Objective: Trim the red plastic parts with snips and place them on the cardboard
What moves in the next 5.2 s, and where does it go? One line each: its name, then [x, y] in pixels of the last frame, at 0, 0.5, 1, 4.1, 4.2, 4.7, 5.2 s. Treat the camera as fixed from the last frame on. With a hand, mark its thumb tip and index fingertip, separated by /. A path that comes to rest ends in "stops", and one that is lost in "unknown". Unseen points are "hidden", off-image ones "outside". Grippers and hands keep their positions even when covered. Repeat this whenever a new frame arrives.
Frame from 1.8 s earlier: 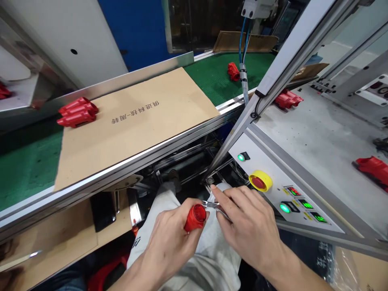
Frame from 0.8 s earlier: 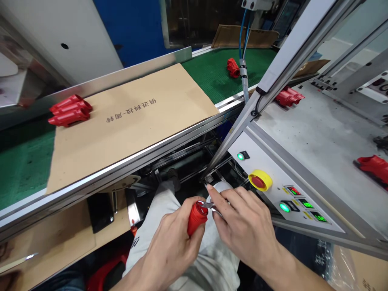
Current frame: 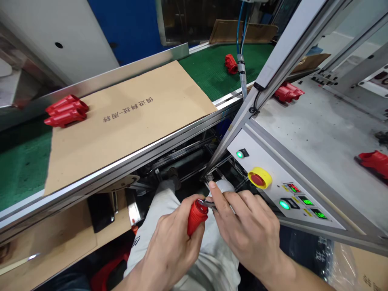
metal snips: [212, 205] [211, 204] [210, 204] [241, 175] [234, 175] [203, 192] [214, 185]
red plastic tube part: [196, 217] [197, 217] [196, 218] [193, 152] [189, 168] [186, 183] [178, 186]
left hand: [196, 218]/[203, 200] [198, 219]/[204, 200] [197, 220]/[204, 203] [193, 157]/[206, 152] [191, 168]/[200, 165] [182, 177]/[187, 176] [182, 183]/[187, 184]
right hand: [221, 204]/[212, 185] [223, 203]/[213, 185] [220, 199]/[212, 184] [223, 175]/[211, 173] [212, 173]/[204, 169] [197, 185]/[191, 184] [201, 181]/[202, 191]

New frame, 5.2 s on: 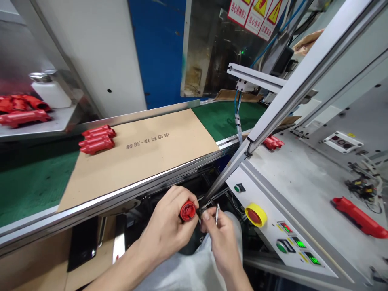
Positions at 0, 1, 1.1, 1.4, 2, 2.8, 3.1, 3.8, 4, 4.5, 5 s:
metal snips: [216, 215] [218, 231] [220, 230] [214, 230] [212, 230] [227, 219] [223, 232] [214, 229] [212, 228] [213, 230] [214, 232]
red plastic tube part: [187, 212] [196, 229] [196, 228] [196, 231] [197, 233] [190, 216] [187, 215] [190, 231] [189, 233] [191, 236] [192, 236]
left hand: [191, 210]/[195, 211] [197, 226]/[207, 208] [197, 226]/[207, 207] [198, 229]/[208, 210] [198, 231]/[209, 214] [196, 227]/[202, 212] [194, 223]/[184, 217] [198, 231]/[192, 241] [198, 231]/[191, 247] [201, 232]/[194, 250] [201, 235]/[195, 248]
right hand: [205, 210]/[205, 221] [201, 225]/[196, 223] [203, 223]/[198, 220] [216, 226]/[208, 208] [212, 225]/[207, 206] [218, 225]/[216, 207] [219, 233]/[214, 217] [216, 235]/[215, 212] stops

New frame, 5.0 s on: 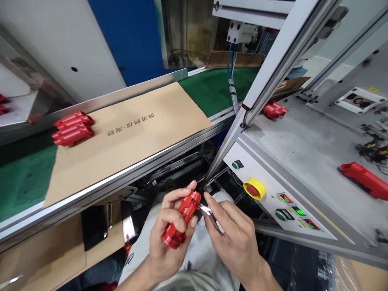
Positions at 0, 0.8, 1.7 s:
metal snips: [207, 212] [218, 209] [217, 216]
red plastic tube part: [182, 219] [182, 216] [188, 226]
left hand: [192, 216]/[184, 231] [191, 218]/[177, 220] [199, 222]/[190, 237]
right hand: [209, 214]/[206, 195] [214, 212]/[213, 194] [222, 216]/[215, 197]

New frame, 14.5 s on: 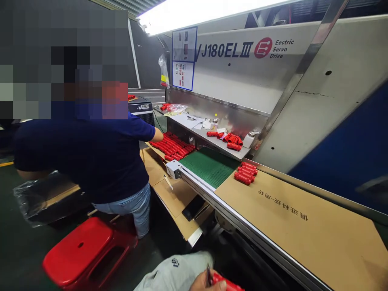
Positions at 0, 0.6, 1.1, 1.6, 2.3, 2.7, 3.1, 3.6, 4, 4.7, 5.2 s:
red plastic tube part: hidden [229, 282] outside outside outside outside outside outside outside outside outside

